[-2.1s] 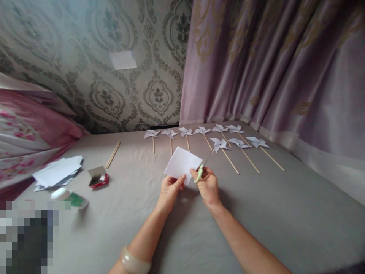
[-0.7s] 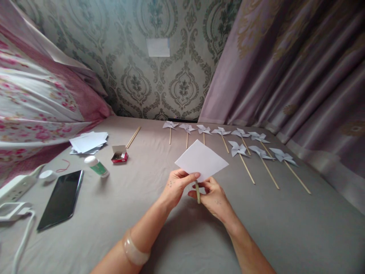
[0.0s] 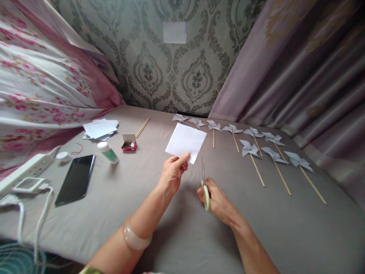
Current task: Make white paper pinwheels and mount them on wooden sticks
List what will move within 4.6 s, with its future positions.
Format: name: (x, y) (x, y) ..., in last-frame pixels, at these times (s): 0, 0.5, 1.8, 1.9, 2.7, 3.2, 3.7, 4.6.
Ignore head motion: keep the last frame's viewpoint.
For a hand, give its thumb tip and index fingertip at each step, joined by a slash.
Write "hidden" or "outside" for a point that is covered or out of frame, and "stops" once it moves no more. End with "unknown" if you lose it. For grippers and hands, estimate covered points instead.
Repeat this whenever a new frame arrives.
white paper square: (186, 142) (191, 145) (191, 146) (191, 146) (190, 146) (192, 147) (197, 151) (197, 150)
left hand: (193, 154)/(185, 160) (197, 157)/(192, 160) (197, 159)/(192, 161) (196, 158)/(192, 161) (197, 159)/(192, 160) (199, 159)/(195, 160) (203, 163)/(200, 163) (203, 162)/(198, 162)

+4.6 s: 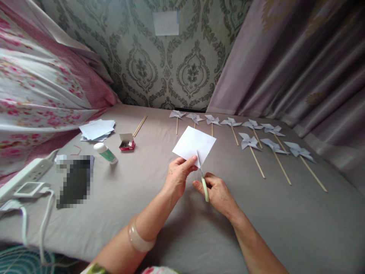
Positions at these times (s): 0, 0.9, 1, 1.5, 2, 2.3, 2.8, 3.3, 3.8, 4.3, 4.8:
white paper square: (194, 145) (194, 145) (194, 145) (186, 144) (206, 164) (212, 153) (212, 152) (192, 138) stops
scissors with pale green handles: (202, 175) (202, 175) (202, 175) (221, 167) (232, 164) (240, 163) (239, 163) (205, 175) (201, 177) stops
left hand: (200, 158)/(196, 158) (200, 157)/(196, 157) (199, 157)/(196, 159) (187, 152)/(184, 150) (199, 166)/(200, 163) (203, 160)/(200, 163) (210, 167)/(204, 169) (194, 154)/(188, 157) stops
right hand: (193, 181)/(204, 193) (192, 180)/(203, 194) (193, 181)/(203, 193) (213, 166)/(206, 177) (219, 169)/(224, 174) (223, 163)/(228, 172) (221, 163)/(222, 169) (197, 179)/(201, 191) (194, 183)/(202, 194) stops

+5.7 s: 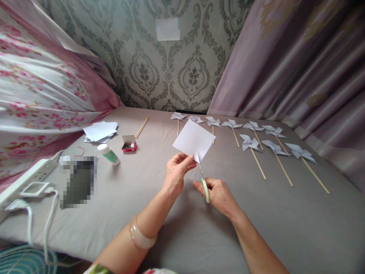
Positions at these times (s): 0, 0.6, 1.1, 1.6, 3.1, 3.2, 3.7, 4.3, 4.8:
white paper square: (194, 140) (196, 141) (202, 144) (200, 144) (187, 140) (188, 141) (208, 163) (217, 154) (216, 154)
scissors with pale green handles: (202, 177) (203, 176) (206, 175) (205, 174) (207, 173) (220, 170) (236, 165) (246, 164) (243, 164)
left hand: (196, 156)/(191, 158) (198, 157)/(193, 160) (203, 160)/(199, 162) (203, 159)/(197, 162) (188, 153)/(184, 154) (185, 152)/(181, 153) (194, 162)/(194, 161) (209, 165)/(205, 164) (212, 170)/(208, 168)
right hand: (194, 183)/(206, 195) (193, 183)/(205, 195) (195, 181)/(206, 191) (196, 180)/(206, 192) (197, 180)/(205, 190) (209, 171)/(212, 184) (221, 169)/(226, 177) (228, 165)/(228, 169) (226, 164)/(225, 169)

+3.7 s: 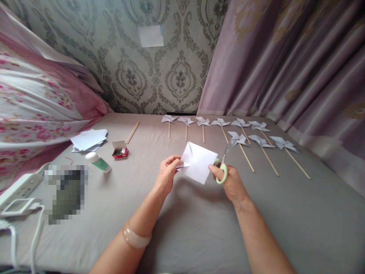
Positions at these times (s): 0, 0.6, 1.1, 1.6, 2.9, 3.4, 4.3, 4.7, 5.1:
white paper square: (197, 162) (205, 152) (204, 153) (181, 143) (183, 143) (182, 142) (187, 143) stops
scissors with pale green handles: (223, 161) (232, 159) (229, 159) (195, 177) (194, 176) (194, 175) (196, 175) stops
left hand: (184, 162)/(184, 161) (197, 163)/(195, 163) (201, 168)/(198, 167) (184, 155)/(180, 156) (185, 156)/(182, 157) (185, 156)/(181, 156) (189, 159)/(185, 160) (190, 160)/(187, 161) (190, 160)/(187, 158)
right hand: (209, 167)/(215, 173) (215, 162)/(216, 166) (213, 161)/(214, 166) (187, 182)/(195, 194) (185, 184)/(199, 193) (185, 183)/(198, 193) (186, 181)/(200, 191) stops

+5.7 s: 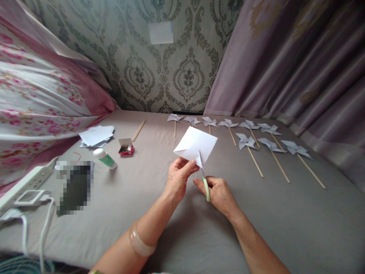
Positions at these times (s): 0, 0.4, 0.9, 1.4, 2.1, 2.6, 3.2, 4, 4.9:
white paper square: (196, 145) (195, 146) (184, 143) (204, 165) (212, 156) (208, 156) (184, 140) (190, 144) (189, 143)
scissors with pale green handles: (204, 175) (204, 175) (216, 172) (231, 165) (238, 166) (233, 169) (200, 181) stops
left hand: (198, 161)/(194, 159) (198, 162)/(194, 159) (179, 155)/(175, 158) (193, 167)/(193, 167) (207, 169)/(202, 166) (213, 173)/(209, 170) (187, 156)/(184, 157) (194, 159)/(191, 159) (193, 159)/(190, 159)
right hand: (194, 181)/(206, 194) (194, 180)/(206, 193) (206, 173)/(205, 186) (216, 170)/(225, 178) (220, 165)/(219, 168) (216, 166)/(215, 169) (192, 184)/(200, 196) (190, 188)/(203, 198) (189, 186)/(204, 198)

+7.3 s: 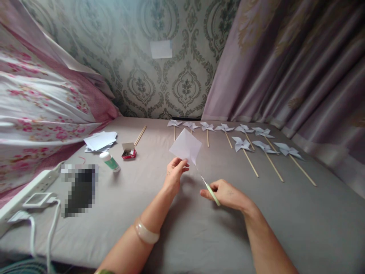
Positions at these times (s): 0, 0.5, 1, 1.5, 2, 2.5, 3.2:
white paper square: (186, 146) (198, 169) (198, 171) (201, 173) stops
scissors with pale green handles: (206, 183) (241, 181) (242, 182) (248, 184) stops
glue bottle with green label and white cap: (110, 161) (110, 161) (110, 161) (110, 161) (110, 161) (107, 163) (125, 154)
left hand: (188, 161)/(187, 163) (189, 168)/(187, 174) (187, 168)/(186, 158) (190, 174)/(193, 171) (184, 166)/(187, 167) (114, 166)/(105, 165) (134, 155)/(128, 157)
right hand: (198, 193)/(213, 199) (233, 187)/(247, 191) (239, 192)/(253, 202) (221, 178)/(222, 175) (209, 180)/(207, 178) (219, 173)/(216, 170) (226, 167)/(222, 167)

